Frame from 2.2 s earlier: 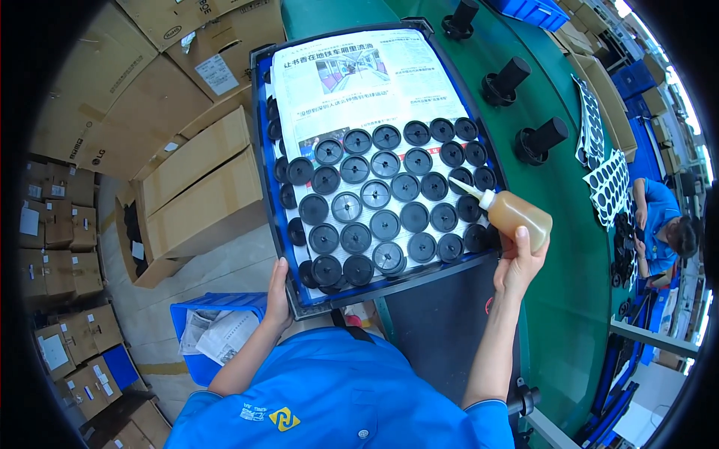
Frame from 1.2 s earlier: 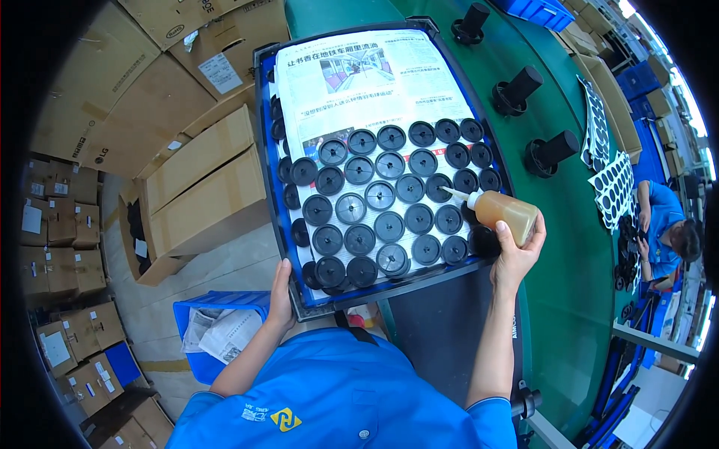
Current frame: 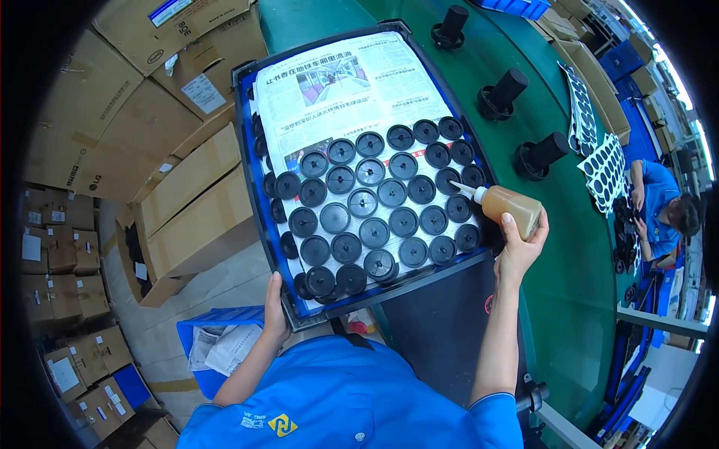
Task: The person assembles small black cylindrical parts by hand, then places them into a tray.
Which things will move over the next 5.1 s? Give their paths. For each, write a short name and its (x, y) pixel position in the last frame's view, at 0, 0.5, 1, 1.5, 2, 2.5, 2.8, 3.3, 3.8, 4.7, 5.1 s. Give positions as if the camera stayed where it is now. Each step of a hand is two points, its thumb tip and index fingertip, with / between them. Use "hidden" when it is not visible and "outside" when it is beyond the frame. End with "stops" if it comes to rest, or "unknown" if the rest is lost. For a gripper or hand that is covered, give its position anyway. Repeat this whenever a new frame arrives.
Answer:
amber glue squeeze bottle: (509, 209) (511, 209) (541, 206) (526, 212) (527, 209) (529, 216) (524, 237) (519, 236) (518, 233) (523, 285) (513, 402)
right hand: (503, 215)/(533, 208) (506, 215)/(537, 209) (546, 217)/(548, 207) (520, 215)/(550, 213) (520, 212)/(549, 211) (531, 223)/(546, 218) (524, 244)/(547, 233) (514, 246)/(545, 233) (514, 242)/(543, 231) (542, 298)/(526, 269) (523, 407)/(526, 391)

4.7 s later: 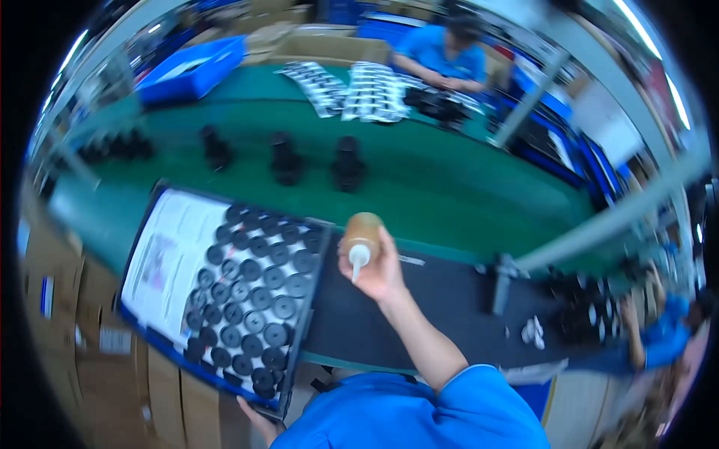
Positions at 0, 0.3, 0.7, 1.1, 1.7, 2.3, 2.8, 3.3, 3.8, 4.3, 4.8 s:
amber glue squeeze bottle: (362, 239) (486, 295) (536, 316) stops
black cylindrical body with ring mount: (503, 281) (503, 281) (503, 281) (503, 281) (503, 281) (503, 281) (503, 281) (503, 281) (497, 278) (458, 273) (434, 276)
round black plastic cap: (313, 240) (313, 240) (313, 240) (313, 240) (313, 240) (313, 236) (308, 236) (463, 319) (526, 359) (523, 318) (503, 303)
left hand: (229, 387)/(239, 371) (235, 389)/(237, 380) (316, 423)/(319, 421) (346, 372)/(345, 363) (313, 245)/(304, 227) (309, 249)/(300, 234) (304, 250)/(295, 231) (443, 329)/(465, 299) (486, 307)/(507, 305) (449, 248)/(452, 252) (411, 253)/(423, 252)
right hand: (383, 229)/(355, 228) (492, 290)/(484, 278) (534, 314)/(539, 315) (529, 310)/(531, 302) (512, 341)/(521, 320) (514, 335)/(521, 319) (514, 334)/(521, 319) (478, 324)/(457, 295) (535, 366)/(524, 346) (534, 327)/(519, 305) (516, 312)/(495, 288)

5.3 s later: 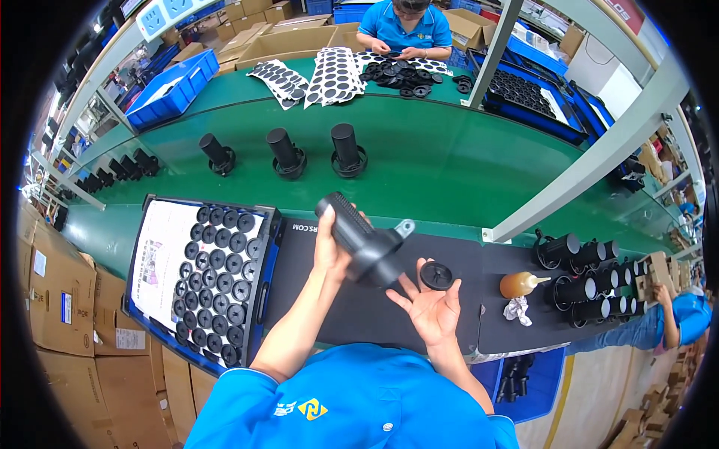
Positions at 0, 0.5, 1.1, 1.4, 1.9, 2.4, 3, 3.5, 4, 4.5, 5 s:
black cylindrical body with ring mount: (362, 242) (368, 248) (366, 242) (362, 244) (361, 248) (372, 257) (375, 249) (400, 235) (485, 180) (501, 188) (501, 188)
round black plastic cap: (436, 275) (418, 279) (423, 278) (421, 282) (421, 283) (411, 284) hidden hidden hidden hidden hidden
left hand: (329, 211)/(350, 207) (336, 212)/(348, 223) (332, 216)/(346, 216) (334, 208)/(346, 214) (326, 210)/(339, 216) (336, 217)/(351, 227) (365, 223)/(353, 214) (416, 234)/(396, 209) (480, 192)/(474, 175) (252, 251)/(247, 233) (263, 258)/(258, 238)
right hand: (460, 283)/(431, 263) (405, 298)/(427, 264) (435, 288)/(426, 265) (429, 292)/(427, 266) (414, 301)/(431, 268) (398, 306)/(420, 271) (397, 299)/(416, 267) (457, 320)/(468, 303) (470, 319)/(473, 309) (423, 298)/(425, 286) (420, 300)/(423, 288)

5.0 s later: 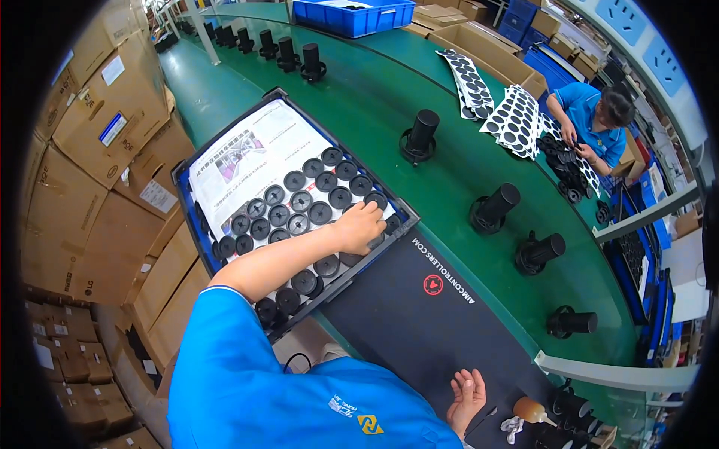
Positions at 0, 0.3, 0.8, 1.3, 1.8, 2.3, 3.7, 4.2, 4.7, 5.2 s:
black cylindrical body with ring mount: (539, 254) (539, 254) (539, 254) (541, 263) (493, 310) (495, 314) (473, 317) (468, 313) (514, 314) (570, 315)
round black plastic cap: (374, 237) (393, 238) (476, 356) (490, 404) (512, 375) (497, 367) (490, 369) hidden hidden hidden
left hand: (363, 246)/(373, 226) (388, 254)/(400, 225) (464, 361)/(494, 333) (548, 265)/(545, 238) (495, 267)/(494, 273) (485, 277)/(496, 273) (483, 282)/(484, 283) (490, 330)/(500, 293) (532, 336)/(541, 306) (561, 329)/(567, 311)
right hand: (468, 381)/(474, 371) (467, 375)/(474, 362) (474, 373)/(494, 347) (494, 411)/(500, 397) (521, 387)/(520, 363) (507, 380)/(499, 356) (475, 374)/(503, 360) (469, 372)/(478, 362) (482, 400)/(481, 391) (490, 405)/(486, 395)

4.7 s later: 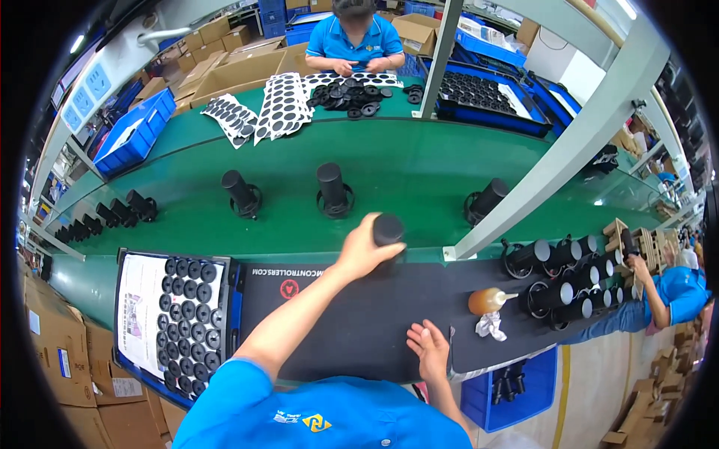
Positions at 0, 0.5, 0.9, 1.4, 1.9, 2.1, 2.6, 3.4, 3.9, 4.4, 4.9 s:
black cylindrical body with ring mount: (385, 242) (448, 192) (467, 192) stops
black cylindrical body with ring mount: (333, 191) (333, 191) (333, 191) (333, 191) (333, 191) (333, 191) (361, 189) (324, 284) (324, 291) (311, 291) (317, 292)
round black plastic cap: (217, 318) (217, 318) (217, 318) (224, 314) (285, 316) (329, 313) (415, 318) (376, 313) (383, 312) (356, 322) (357, 320)
left hand: (393, 249)/(377, 220) (423, 216)/(414, 197) (217, 324)/(209, 302) (225, 328)/(219, 306) (289, 331)/(279, 307) (329, 326)/(322, 296) (368, 185)/(346, 166) (280, 257)/(297, 256) (284, 259)/(302, 261) (259, 262)/(284, 261) (264, 265)/(292, 262)
right hand: (424, 331)/(422, 323) (437, 328)/(432, 322) (396, 318)/(391, 312) (389, 328)/(383, 319) (303, 345)/(302, 302) (327, 336)/(333, 298) (406, 334)/(422, 307) (379, 332)/(382, 295) (385, 334)/(387, 294) (352, 342)/(361, 311) (350, 339)/(360, 310)

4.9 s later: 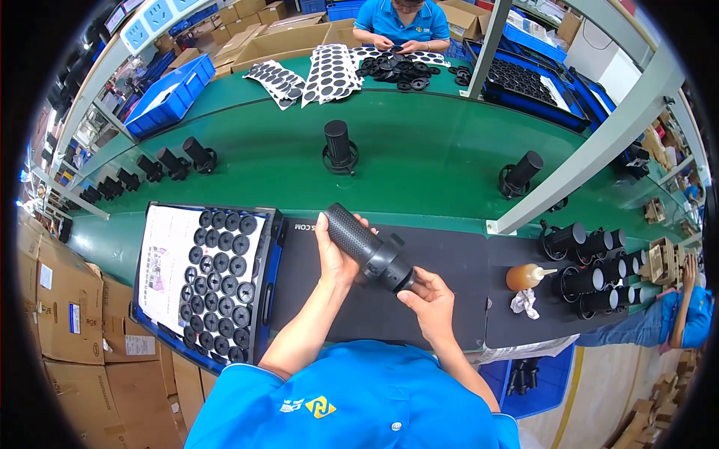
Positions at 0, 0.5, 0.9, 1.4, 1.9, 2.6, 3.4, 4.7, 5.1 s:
black cylindrical body with ring mount: (368, 247) (381, 246) (347, 204) (436, 180) (482, 168) (495, 169) stops
black cylindrical body with ring mount: (339, 147) (339, 147) (339, 147) (339, 147) (339, 147) (339, 147) (339, 147) (365, 234) (371, 236)
round black plastic cap: (246, 292) (246, 292) (246, 292) hidden hidden (246, 291) (379, 278) (410, 263) (413, 266)
left hand: (316, 215)/(345, 215) (349, 220)/(354, 212) (352, 222)/(327, 191) (450, 181)/(433, 156) (458, 180)/(449, 154) (249, 303)/(243, 280) (365, 281)/(376, 242) (316, 208)/(331, 209) (326, 211)/(338, 211)
right hand: (397, 298)/(410, 269) (412, 287)/(414, 269) (437, 293)/(435, 288) (457, 306)/(450, 301) (466, 307)/(458, 304) (421, 288)/(414, 283) (389, 287)/(378, 264) (405, 282)/(418, 247) (406, 285)/(420, 251)

